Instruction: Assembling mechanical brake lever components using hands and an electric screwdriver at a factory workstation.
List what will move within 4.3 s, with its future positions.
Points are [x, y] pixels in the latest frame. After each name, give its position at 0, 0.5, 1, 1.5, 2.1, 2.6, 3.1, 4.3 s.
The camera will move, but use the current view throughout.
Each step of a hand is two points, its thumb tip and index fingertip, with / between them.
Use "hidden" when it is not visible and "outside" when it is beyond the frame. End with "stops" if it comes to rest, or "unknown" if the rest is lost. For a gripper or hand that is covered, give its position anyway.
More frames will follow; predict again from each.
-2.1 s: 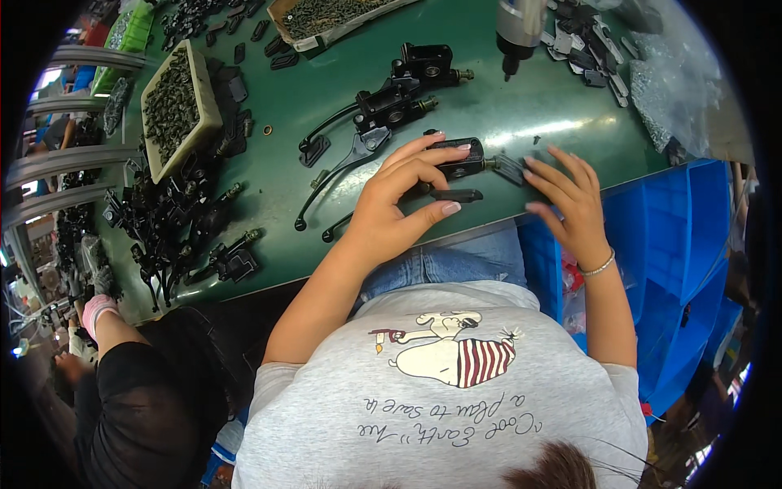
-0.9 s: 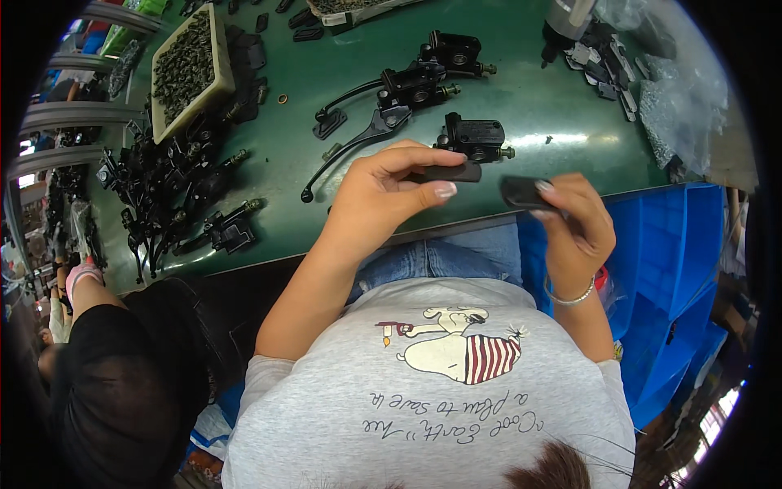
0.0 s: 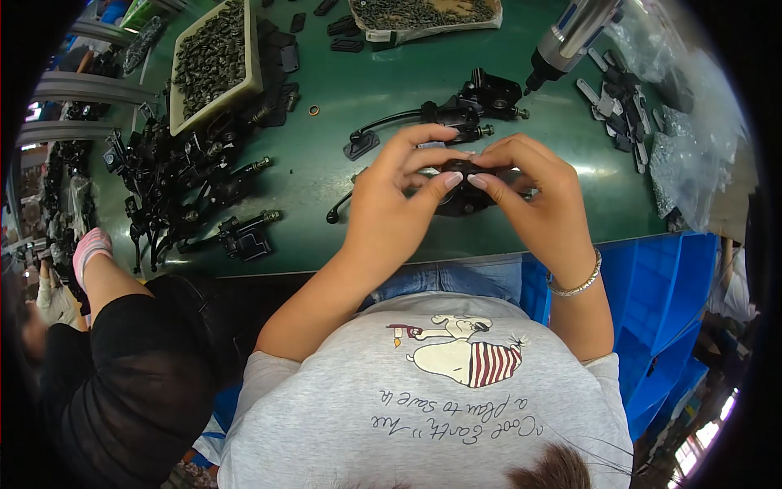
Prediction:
black rectangular reservoir cover: [463, 169] [472, 104] [449, 111] [458, 110] stops
black rubber reservoir gasket: [362, 145] [362, 145] [362, 145] [362, 145] [362, 145] [362, 145] [336, 151] [470, 164]
left hand: [451, 182]/[445, 131] [388, 139]/[379, 105] [446, 128]/[437, 113] [447, 118]/[441, 108] [438, 117]/[432, 111] [348, 124]/[336, 102] [333, 163]/[322, 148] [451, 164]/[448, 129]
right hand: [479, 185]/[475, 149] [475, 113]/[478, 93] [465, 107]/[467, 98] [469, 106]/[469, 102] [463, 112]/[464, 110] [612, 115]/[618, 104] [646, 135]/[645, 128] [478, 153]/[482, 135]

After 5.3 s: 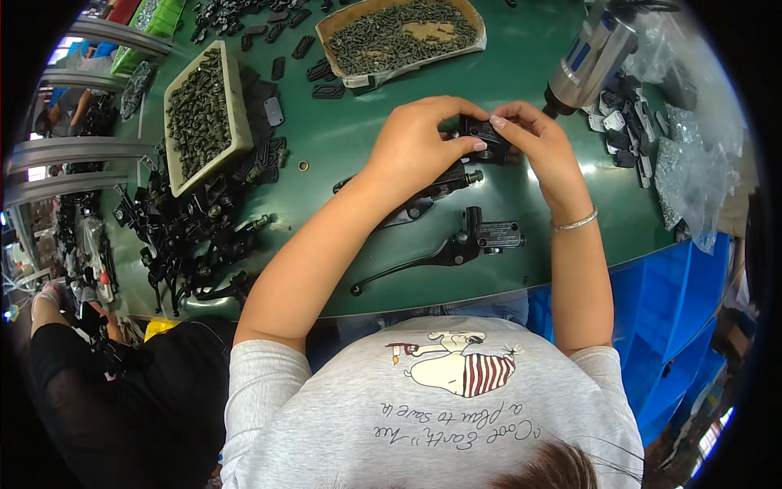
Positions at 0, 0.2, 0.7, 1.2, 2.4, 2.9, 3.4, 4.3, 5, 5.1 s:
black rectangular reservoir cover: [486, 132] [486, 134] [462, 131] [469, 131] stops
left hand: [479, 143]/[479, 121] [477, 146]/[480, 127] [446, 144]/[446, 123] [392, 65]/[382, 61] [443, 114]/[437, 111] [461, 121]/[446, 124] [451, 97]/[438, 99] [402, 76]/[405, 91] [386, 69]/[381, 64] [386, 70]/[380, 64]
right hand: [495, 121]/[489, 120] [498, 126]/[492, 120] [466, 120]/[456, 82] [413, 52]/[411, 40] [479, 100]/[479, 86] [482, 119]/[476, 100] [453, 116]/[453, 98] [460, 134]/[459, 119] [434, 40]/[435, 28] [427, 52]/[428, 42]

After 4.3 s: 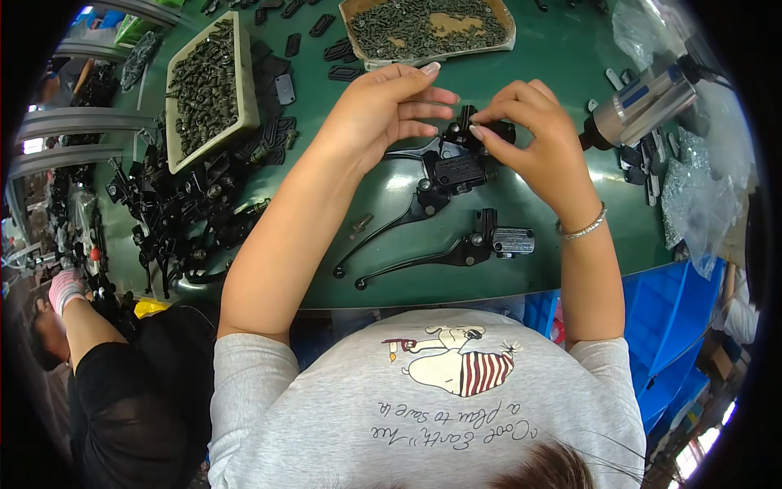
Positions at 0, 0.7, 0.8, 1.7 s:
left hand: [431, 67]/[431, 83] [407, 58]/[401, 51] [407, 58]/[400, 52] [442, 156]/[442, 150]
right hand: [483, 134]/[484, 118] [461, 34]/[463, 21] [451, 45]/[453, 35] [481, 125]/[478, 121]

